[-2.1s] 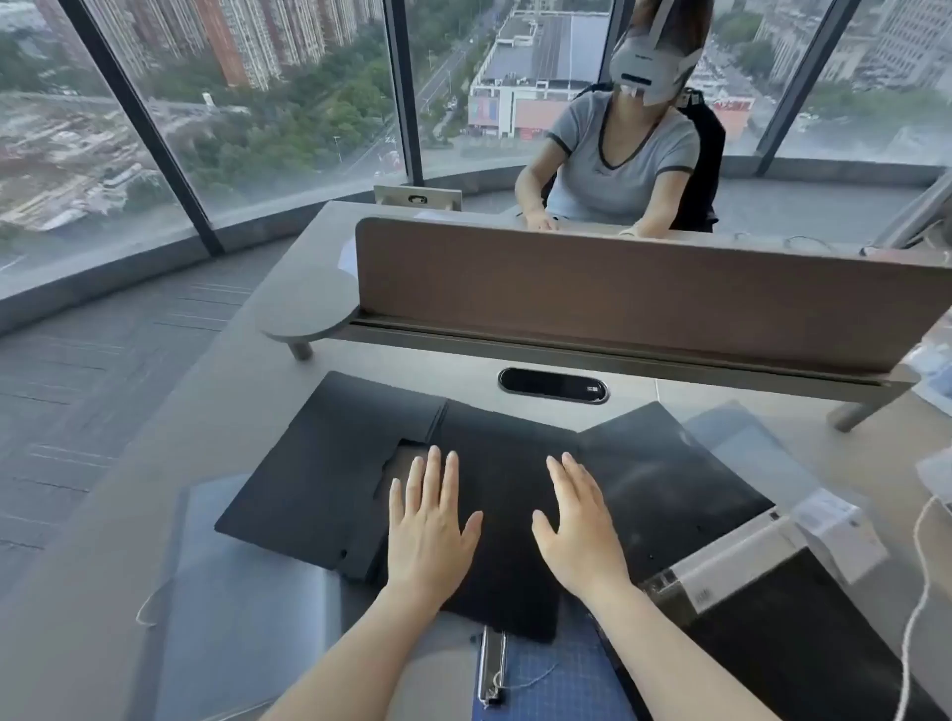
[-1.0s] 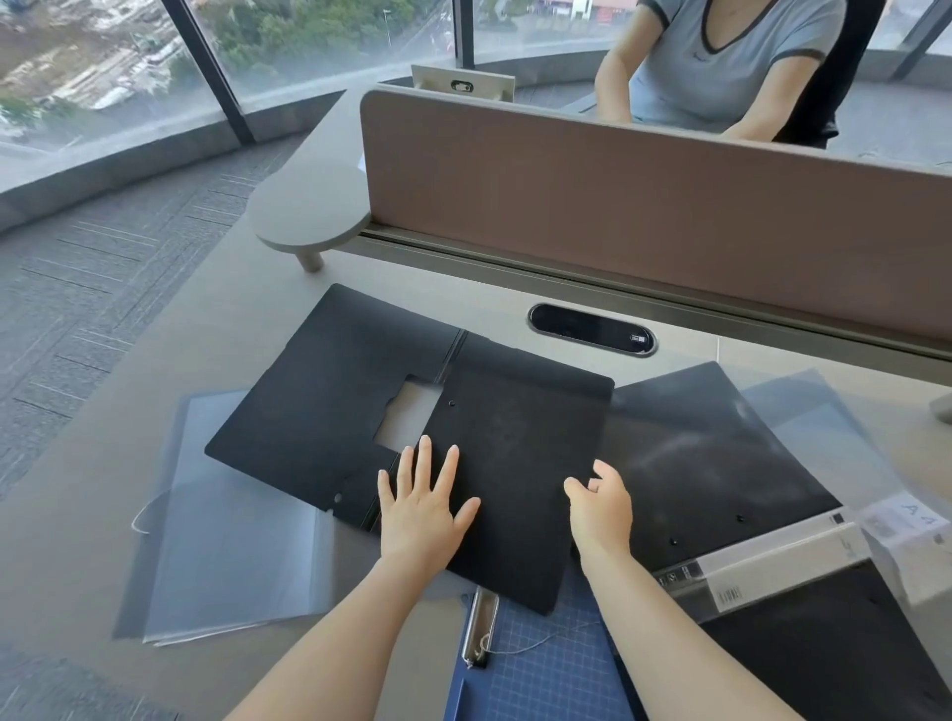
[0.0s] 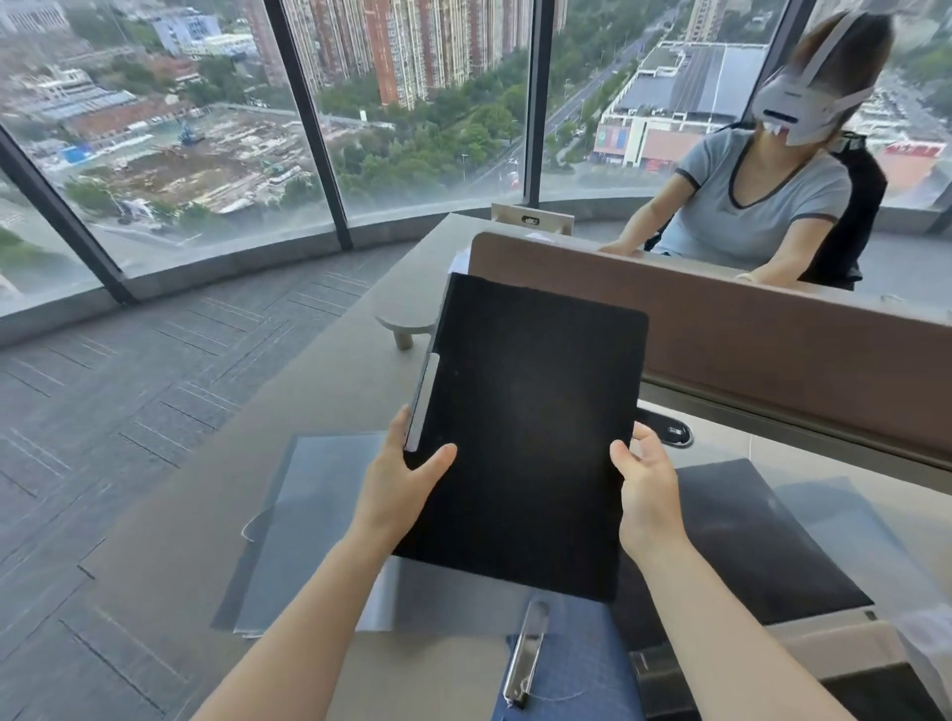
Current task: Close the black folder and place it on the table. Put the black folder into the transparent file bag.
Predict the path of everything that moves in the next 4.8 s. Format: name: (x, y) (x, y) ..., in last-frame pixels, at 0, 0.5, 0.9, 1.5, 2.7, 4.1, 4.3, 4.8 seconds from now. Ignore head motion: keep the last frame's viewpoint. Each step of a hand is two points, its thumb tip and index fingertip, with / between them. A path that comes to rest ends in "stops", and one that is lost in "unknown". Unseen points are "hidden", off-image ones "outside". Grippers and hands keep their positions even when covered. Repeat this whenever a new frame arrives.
plain black folder: (524, 434) (493, 427) (499, 486) (491, 568) (493, 557) stops
black folder with grey spine label: (773, 617) (773, 617) (773, 617) (773, 617) (773, 617) (786, 655) (800, 650) (832, 613)
left hand: (450, 444)/(409, 402) (428, 451)/(427, 418) (440, 506)/(442, 467) (431, 566)/(433, 549) (528, 537)/(513, 501) (765, 667)/(742, 580) (768, 659)/(744, 570) (788, 604)/(746, 506)
right hand: (613, 448)/(604, 424) (591, 427)/(582, 405) (582, 483)/(577, 455) (562, 570)/(561, 545) (617, 549)/(626, 532) (876, 605)/(864, 601) (873, 591)/(868, 600) (866, 489)/(861, 505)

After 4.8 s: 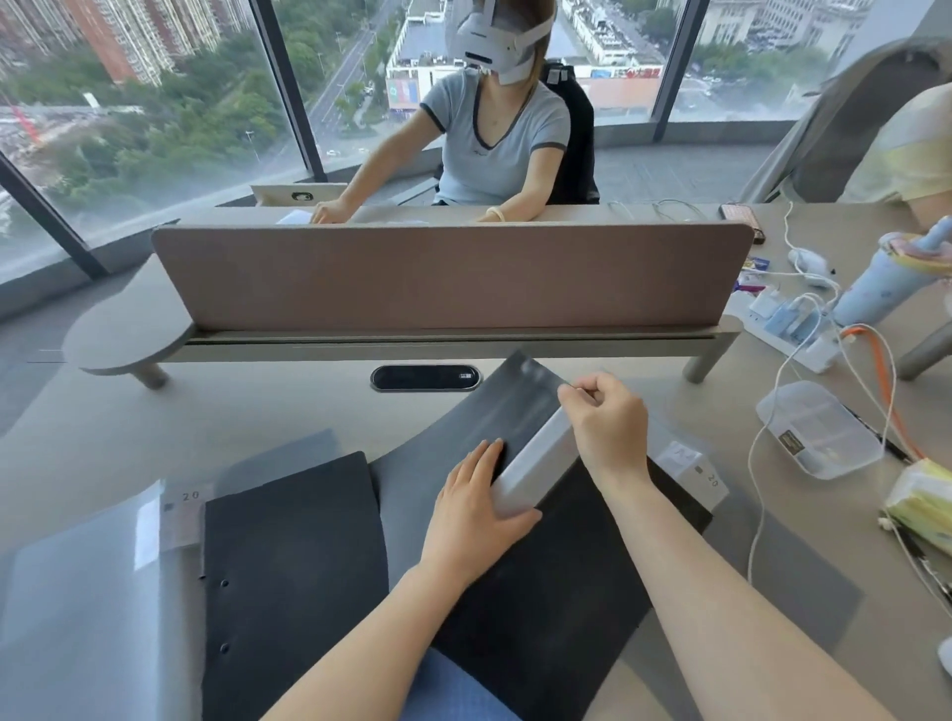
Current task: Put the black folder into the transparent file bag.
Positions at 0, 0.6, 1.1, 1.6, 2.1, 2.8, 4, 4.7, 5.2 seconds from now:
plain black folder: (293, 580) (293, 580) (293, 580) (293, 580) (426, 661) (426, 658) hidden hidden hidden
black folder with grey spine label: (528, 520) (381, 480) (292, 483) (277, 589) (277, 604) (291, 604) (432, 665) (436, 677) (434, 677)
left hand: (539, 509)/(498, 436) (405, 455)/(395, 460) (253, 439)/(256, 445) (211, 535)/(211, 532) (207, 595)/(211, 561) (215, 603)/(198, 567) (357, 612)/(359, 593) (360, 626)/(359, 613) (364, 621)/(355, 608)
right hand: (567, 388)/(568, 403) (369, 347)/(391, 356) (416, 400)/(457, 352) (385, 516)/(380, 494) (383, 546)/(368, 521) (386, 556)/(375, 520) (528, 615)/(512, 603) (516, 625)/(521, 614) (503, 627)/(528, 601)

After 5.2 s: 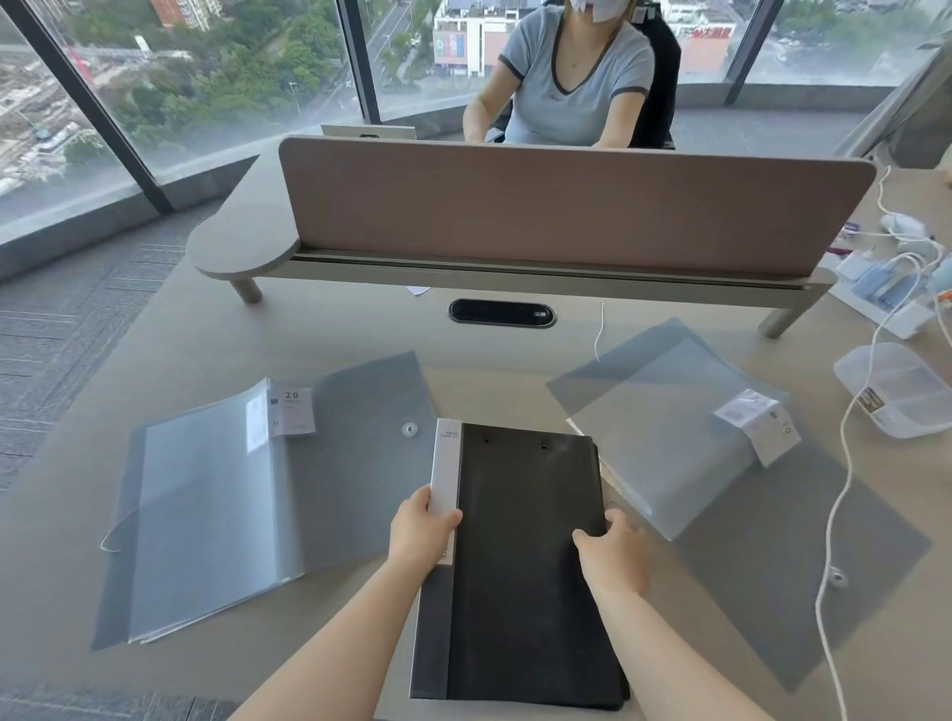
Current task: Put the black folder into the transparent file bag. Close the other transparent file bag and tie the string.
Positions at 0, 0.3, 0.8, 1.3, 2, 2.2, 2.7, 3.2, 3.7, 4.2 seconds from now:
black folder with grey spine label: (519, 562) (479, 540) stops
translucent file bag with string: (275, 495) (275, 495) (275, 495) (275, 495) (256, 484) (245, 473) (253, 384) (250, 389) (279, 489) (289, 535)
left hand: (456, 511)/(448, 499) (442, 496)/(429, 478) (365, 489)/(344, 460) (359, 494)/(339, 463) (324, 492)/(305, 467) (287, 480)/(252, 458) (162, 412)/(153, 416) (173, 426)/(163, 417) (205, 511)/(206, 506) (223, 558)/(219, 567)
right hand: (579, 531)/(600, 515) (558, 498)/(570, 480) (436, 431)/(434, 403) (418, 418)/(437, 405) (391, 403)/(386, 405) (380, 389)/(362, 389) (348, 341)/(331, 334) (345, 341)/(328, 335) (332, 439)/(337, 421) (351, 496)/(357, 470)

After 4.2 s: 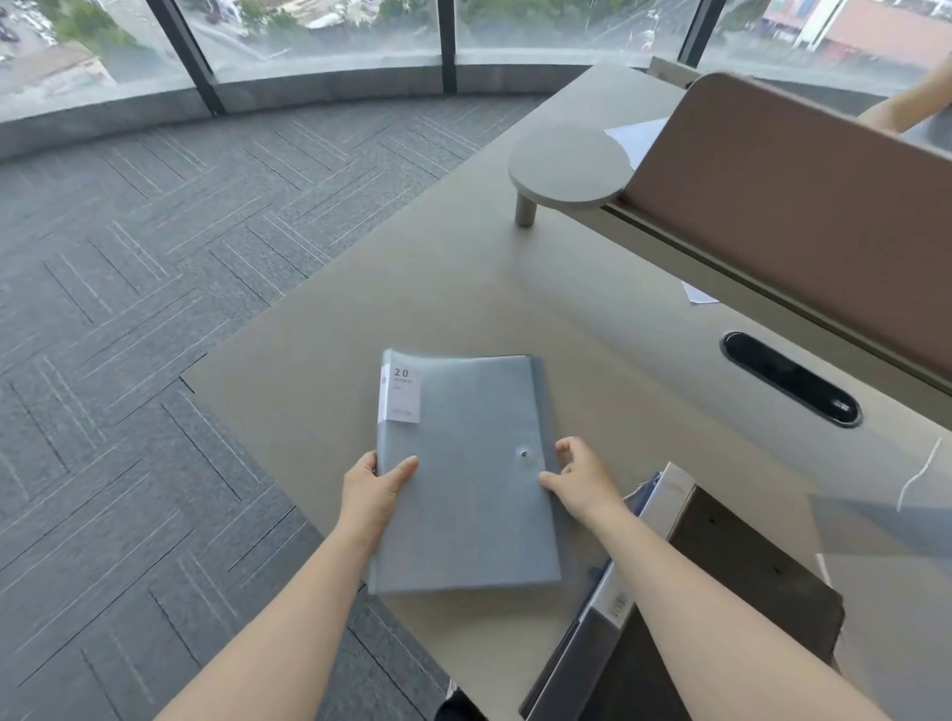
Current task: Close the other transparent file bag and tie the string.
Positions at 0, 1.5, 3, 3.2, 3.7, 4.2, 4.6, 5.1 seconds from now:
translucent file bag with string: (466, 473) (467, 476) (469, 477) (467, 479) (475, 471) (676, 538) (706, 655) (695, 671)
left hand: (415, 463)/(406, 466) (507, 504)/(488, 441) (429, 475)/(383, 438) (417, 467)/(374, 456) (399, 431)/(393, 435) (588, 471)/(590, 474) (638, 575)/(637, 576) (634, 592)/(623, 581)
right hand: (540, 478)/(553, 454) (504, 450)/(507, 464) (573, 480)/(563, 480) (570, 496)/(560, 489) (563, 476)/(568, 479) (792, 584)/(783, 588) outside outside

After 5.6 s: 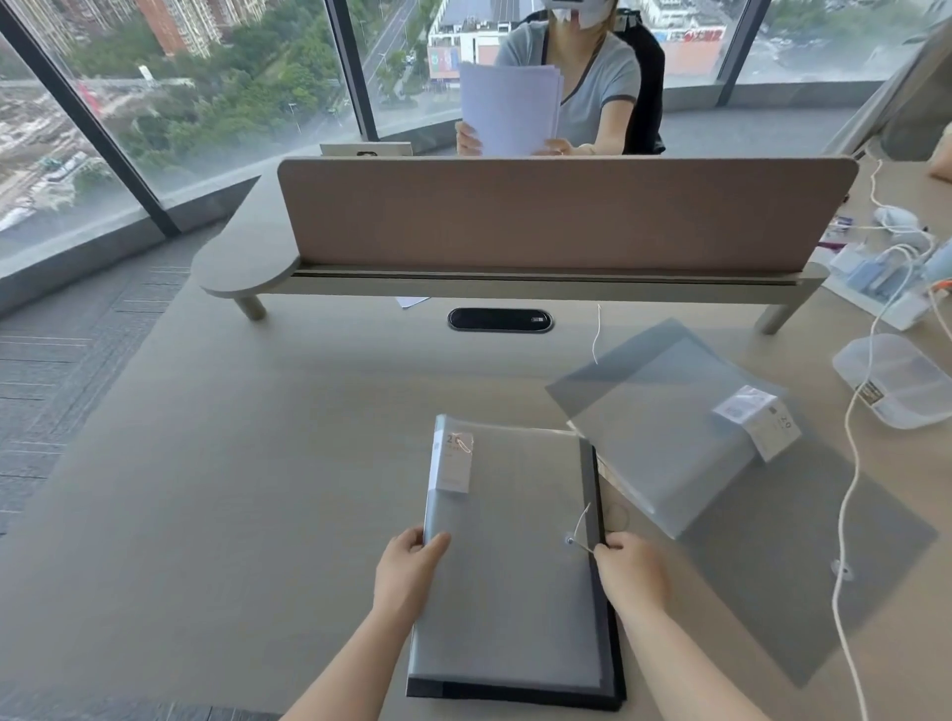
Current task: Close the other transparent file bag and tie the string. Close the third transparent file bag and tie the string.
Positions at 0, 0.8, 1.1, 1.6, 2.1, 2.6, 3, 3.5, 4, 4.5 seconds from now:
black folder with grey spine label: (521, 694) (423, 618) (517, 482) stops
translucent file bag with string: (513, 557) (426, 499) (421, 486) stops
translucent file bag with string: (729, 480) (729, 480) (729, 480) (729, 480) (729, 480) (729, 480) (720, 469) (729, 443) (726, 380) (642, 346)
left hand: (446, 542)/(443, 554) (367, 482)/(370, 493) (370, 476)/(358, 467) (478, 422)/(472, 397) (679, 449)/(658, 418) (712, 472)/(683, 425) (704, 475)/(677, 430) (722, 439)/(691, 393) (695, 387)/(674, 345) (599, 345)/(590, 365)
right hand: (605, 557)/(597, 566) (521, 513)/(519, 508) (522, 502)/(514, 489) (617, 457)/(607, 456) (758, 430)/(758, 398) (785, 408)/(798, 387) (789, 401)/(778, 393) (786, 350)/(782, 352) (745, 284)/(752, 292) (657, 242)/(658, 228)

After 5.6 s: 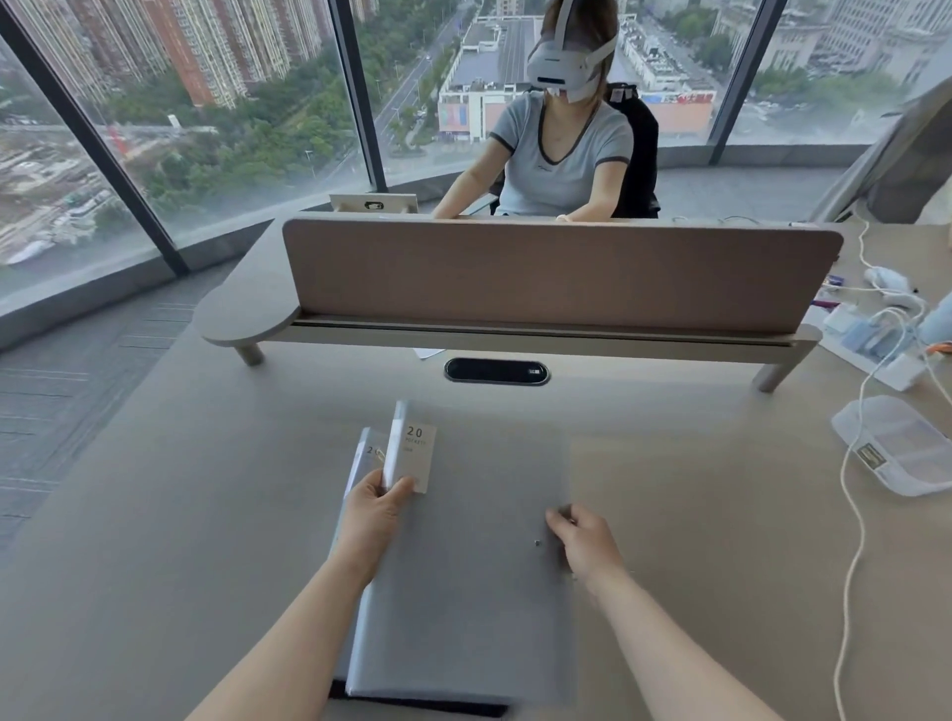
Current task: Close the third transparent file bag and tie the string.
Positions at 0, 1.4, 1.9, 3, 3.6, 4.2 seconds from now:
translucent file bag with string: (469, 557) (440, 578) stops
left hand: (412, 482)/(412, 490) (465, 583)/(459, 516) (483, 582)/(469, 511) (484, 583)/(472, 512) (484, 585)/(471, 512) (464, 574)/(448, 507)
right hand: (544, 518)/(545, 533) (507, 537)/(515, 556) (531, 623)/(534, 618) (487, 537)/(492, 561) (521, 568)/(527, 587) (523, 538)/(534, 542)

